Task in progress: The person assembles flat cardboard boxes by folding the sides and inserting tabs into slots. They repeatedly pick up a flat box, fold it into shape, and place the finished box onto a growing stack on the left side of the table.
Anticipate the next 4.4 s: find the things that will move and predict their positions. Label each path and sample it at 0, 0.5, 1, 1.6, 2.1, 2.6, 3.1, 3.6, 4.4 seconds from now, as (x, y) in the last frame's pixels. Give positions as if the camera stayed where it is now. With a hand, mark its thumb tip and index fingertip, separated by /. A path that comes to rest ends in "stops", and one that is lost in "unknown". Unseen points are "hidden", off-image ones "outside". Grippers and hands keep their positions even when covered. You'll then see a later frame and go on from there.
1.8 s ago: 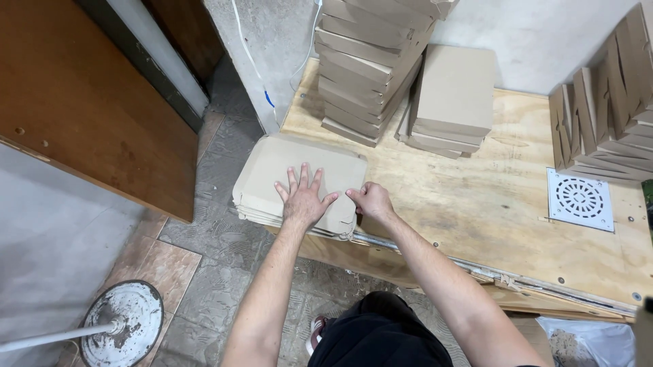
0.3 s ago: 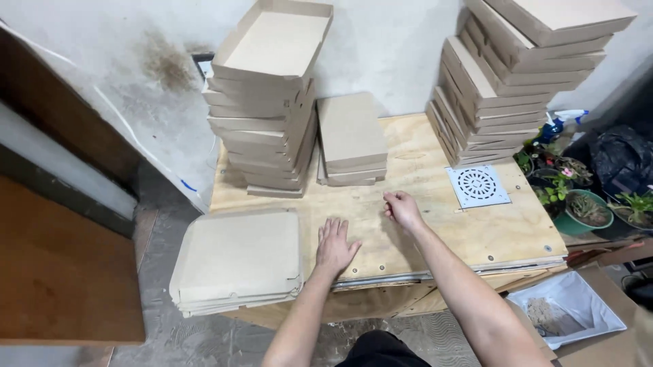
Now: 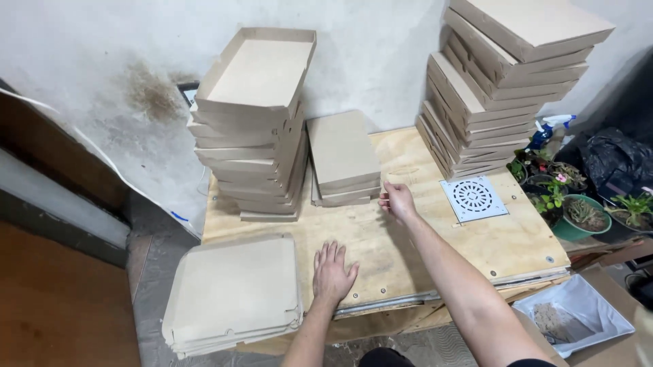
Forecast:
brown cardboard box lid: (343, 150) (341, 149) (347, 155) (356, 214) (362, 224) (359, 229) (364, 234) stops
left hand: (358, 264)/(344, 248) (356, 263)/(344, 247) (355, 264)/(342, 247) (342, 260)/(326, 243) (356, 268)/(332, 253) (357, 271)/(336, 270) (358, 274)/(337, 268) (355, 268)/(340, 257) (340, 263)/(342, 262)
right hand: (384, 181)/(385, 187) (371, 168)/(373, 175) (380, 177)/(379, 178) (403, 249)/(399, 240) (399, 260)/(404, 247) (396, 264)/(401, 249) (401, 265)/(411, 258) (396, 268)/(401, 255) (409, 269)/(409, 260)

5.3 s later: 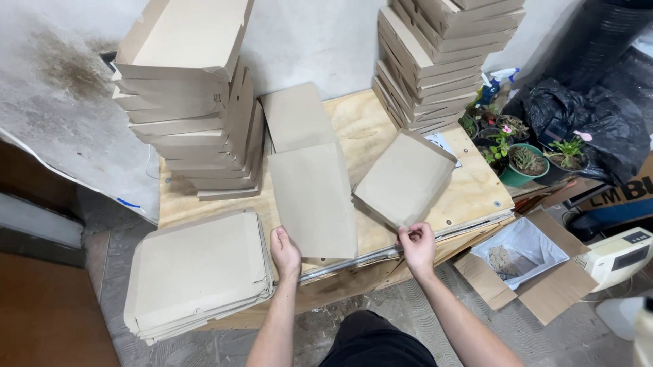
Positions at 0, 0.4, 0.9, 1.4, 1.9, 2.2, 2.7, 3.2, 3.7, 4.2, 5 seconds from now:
brown cardboard box lid: (312, 203) (315, 201) (320, 201) (335, 190) (333, 186) (334, 210) (346, 258) (359, 262) (358, 260) (356, 263) (379, 247)
brown cardboard box tray: (405, 179) (441, 166) (448, 157) stops
left hand: (278, 229)/(288, 230) (279, 228)/(288, 232) (282, 227)/(290, 231) (292, 214)/(297, 208) (321, 225)/(317, 221) (332, 251)/(327, 251) (330, 234)/(326, 227) (320, 231)/(320, 218) (322, 215)/(319, 217) (312, 218)/(310, 219) (310, 225)/(312, 227)
right hand: (399, 229)/(409, 230) (413, 205)/(424, 206) (407, 199)/(431, 174) (392, 191)/(390, 184) (430, 171)/(397, 174) (381, 206)/(385, 196) (370, 210)/(359, 204) (336, 223)/(331, 215) (335, 224)/(331, 218) (341, 224)/(334, 211) (334, 225)/(334, 221)

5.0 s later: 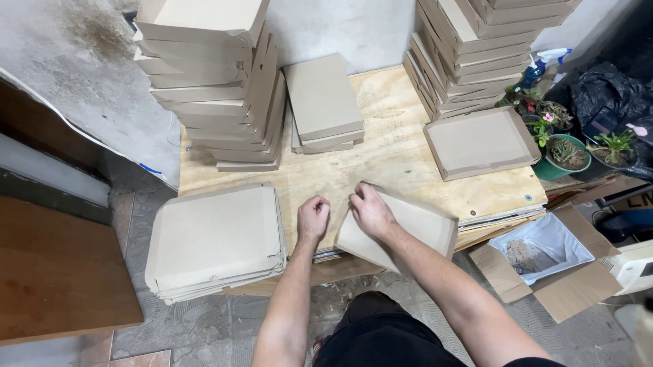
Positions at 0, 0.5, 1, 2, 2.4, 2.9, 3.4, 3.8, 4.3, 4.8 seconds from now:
brown cardboard box lid: (397, 230) (390, 220) (390, 220) (390, 222) (389, 229) (386, 231) (387, 232) (386, 233) (387, 234) (382, 230)
left hand: (328, 203)/(330, 205) (328, 199)/(329, 196) (334, 202)/(330, 200) (329, 203)/(325, 207) (329, 198)/(327, 205) (330, 197)/(329, 191) (330, 196)/(330, 193) (334, 198)/(330, 197) (334, 196)/(329, 199) (319, 197)/(319, 200)
right hand: (352, 205)/(353, 201) (346, 212)/(341, 195) (345, 214)/(339, 201) (383, 192)/(382, 180) (358, 207)/(358, 206) (345, 217)/(337, 207) (350, 210)/(339, 194) (349, 211)/(339, 193) (349, 212)/(339, 193) (360, 205)/(356, 190)

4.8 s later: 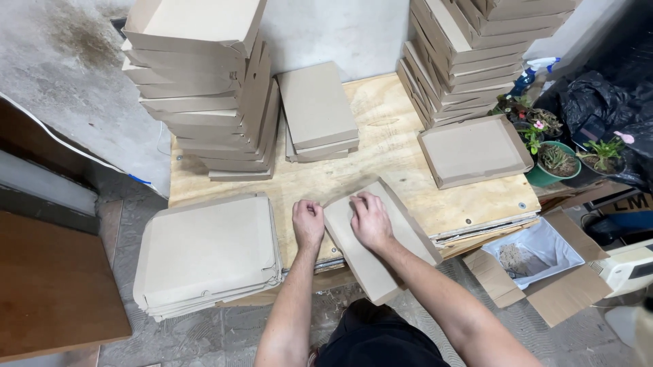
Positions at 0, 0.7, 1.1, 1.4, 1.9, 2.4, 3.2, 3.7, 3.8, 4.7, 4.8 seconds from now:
brown cardboard box lid: (380, 240) (393, 243) (389, 243) (389, 242) (390, 244) (387, 243) (372, 207) (357, 193) (357, 198) (357, 215) (358, 216)
left hand: (315, 206)/(315, 209) (332, 209)/(329, 209) (332, 212)/(332, 212) (336, 215)/(332, 213) (338, 215)/(332, 215) (324, 213)/(322, 214) (299, 187)/(303, 188) (320, 224)/(313, 199) (320, 230)/(315, 206) (327, 249)/(332, 198) (333, 255)/(337, 196)
right hand: (356, 214)/(352, 199) (362, 208)/(355, 203) (346, 216)/(343, 212) (346, 215)/(344, 213) (344, 217)/(344, 215) (353, 215)/(348, 204) (426, 171)/(426, 169) (406, 194)/(409, 176) (405, 201)/(406, 184) (382, 233)/(373, 189) (383, 235)/(369, 187)

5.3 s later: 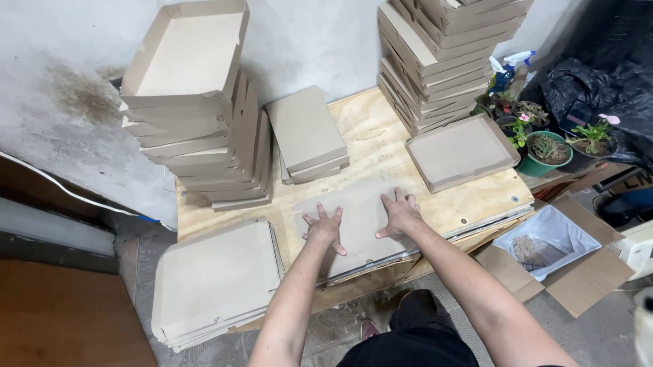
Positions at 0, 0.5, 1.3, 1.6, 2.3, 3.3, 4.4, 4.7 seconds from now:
brown cardboard box lid: (356, 224) (356, 221) (324, 216) (268, 238) (224, 265) (224, 273) (217, 272) (217, 272)
left hand: (346, 257)/(340, 209) (344, 255)/(337, 217) (275, 234)/(266, 218) (214, 259)/(207, 244) (179, 277)/(170, 263) (196, 285)/(173, 266) (323, 253)/(325, 242) (346, 239)/(345, 227)
right hand: (374, 239)/(383, 197) (394, 204)/(390, 195) (371, 205)/(367, 193) (314, 219)/(316, 212) (273, 249)/(281, 237) (265, 263)/(283, 245) (352, 229)/(340, 231) (393, 217)/(375, 218)

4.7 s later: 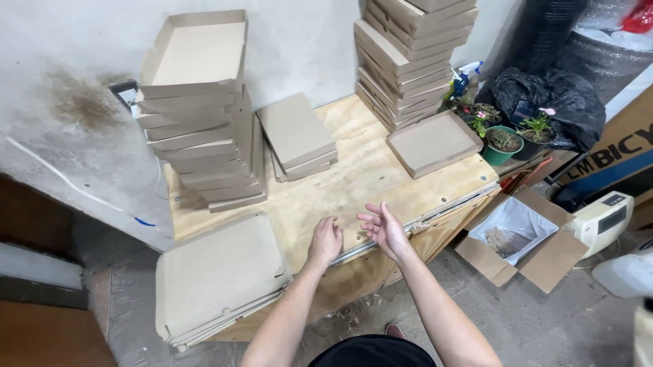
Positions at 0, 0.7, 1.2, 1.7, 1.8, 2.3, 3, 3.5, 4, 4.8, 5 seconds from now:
brown cardboard box tray: (435, 144) (432, 140) (407, 181) (387, 223) (385, 225) (381, 219) (379, 219) (379, 219) (380, 214) (384, 226) (383, 226)
left hand: (340, 228)/(337, 218) (340, 225)/(334, 222) (339, 220)/(333, 221) (339, 226)/(332, 217) (336, 228)/(329, 216) (338, 227)/(329, 211) (329, 210)/(326, 211) (325, 209)/(321, 212) (323, 216)/(321, 219) (330, 209)/(326, 217) (328, 210)/(325, 205)
right hand: (382, 199)/(365, 205) (406, 173)/(410, 163) (373, 215)/(367, 213) (348, 212)/(340, 203) (349, 208)/(342, 201) (346, 216)/(336, 211) (344, 214)/(333, 207) (347, 214)/(335, 204) (368, 196)/(363, 178) (349, 228)/(340, 221) (347, 230)/(336, 222)

